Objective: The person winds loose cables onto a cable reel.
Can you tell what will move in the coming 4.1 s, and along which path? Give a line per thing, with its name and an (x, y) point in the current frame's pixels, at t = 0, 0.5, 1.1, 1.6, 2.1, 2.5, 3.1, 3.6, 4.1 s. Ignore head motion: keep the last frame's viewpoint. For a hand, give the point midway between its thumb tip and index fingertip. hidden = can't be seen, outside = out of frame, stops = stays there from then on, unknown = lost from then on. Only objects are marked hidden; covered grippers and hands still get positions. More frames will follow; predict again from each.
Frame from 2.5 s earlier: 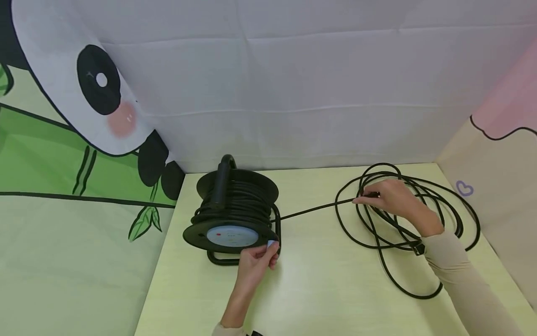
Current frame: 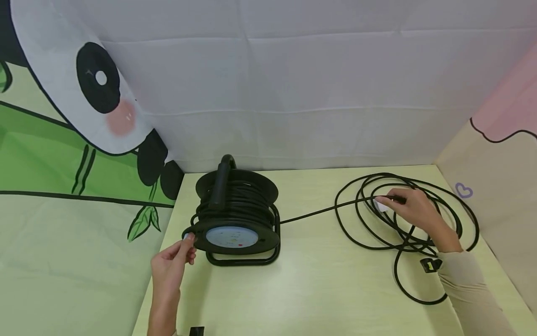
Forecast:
left hand: (188, 239) (196, 232) (212, 231) (232, 234) (252, 237) (264, 242) (271, 252) (260, 256) (240, 258)
right hand: (372, 203) (364, 209) (349, 212) (335, 217) (336, 222) (359, 216) (379, 218) (383, 220) (391, 220)

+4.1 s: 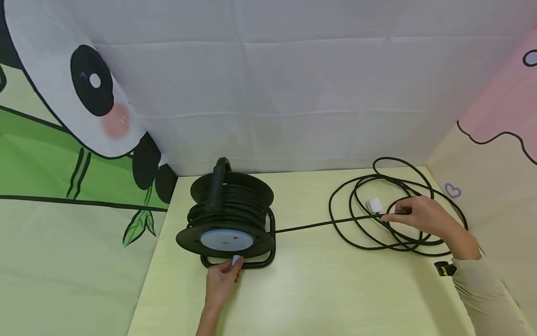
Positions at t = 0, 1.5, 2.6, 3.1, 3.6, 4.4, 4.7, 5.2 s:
left hand: (236, 261) (193, 246) (201, 232) (216, 229) (239, 235) (266, 245) (271, 250) (260, 256)
right hand: (384, 220) (368, 202) (341, 211) (328, 214) (314, 220) (333, 211) (346, 207) (356, 207)

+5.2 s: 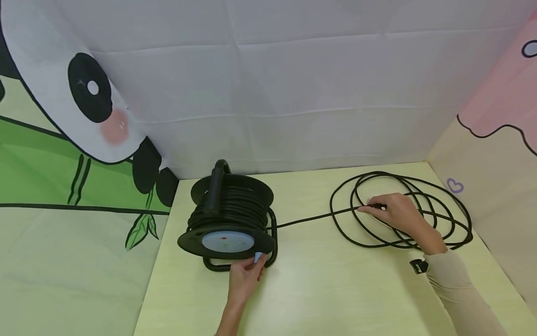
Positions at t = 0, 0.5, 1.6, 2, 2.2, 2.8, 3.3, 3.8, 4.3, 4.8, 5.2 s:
left hand: (259, 259) (243, 262) (198, 255) (188, 249) (187, 246) (191, 239) (203, 236) (225, 239) (240, 241) (257, 244) (269, 249)
right hand: (354, 209) (364, 212) (378, 221) (372, 224) (372, 226) (357, 229) (342, 232) (326, 234) (319, 237) (314, 236) (319, 233)

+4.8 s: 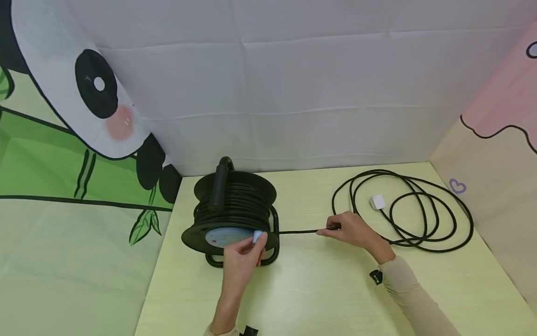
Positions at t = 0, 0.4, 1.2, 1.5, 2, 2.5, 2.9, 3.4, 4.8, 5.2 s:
left hand: (259, 240) (270, 246) (261, 256) (249, 259) (231, 259) (206, 254) (195, 249) (192, 241) (214, 228) (224, 228)
right hand: (316, 234) (321, 231) (334, 221) (338, 217) (354, 211) (375, 209) (379, 209) (379, 205) (361, 215) (354, 215)

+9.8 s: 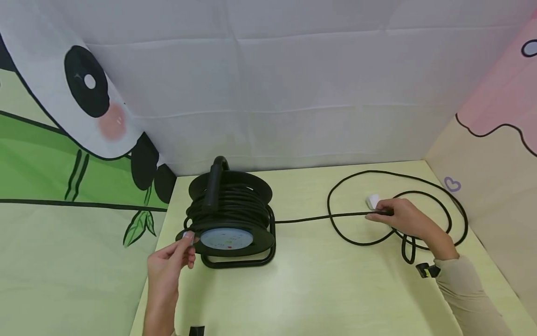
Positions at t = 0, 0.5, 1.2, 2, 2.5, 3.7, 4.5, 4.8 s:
left hand: (189, 234) (197, 232) (197, 230) (215, 231) (241, 235) (260, 239) (267, 245) (268, 249)
right hand: (367, 218) (368, 225) (377, 210) (363, 220) (345, 226) (383, 217) (384, 224) (381, 220)

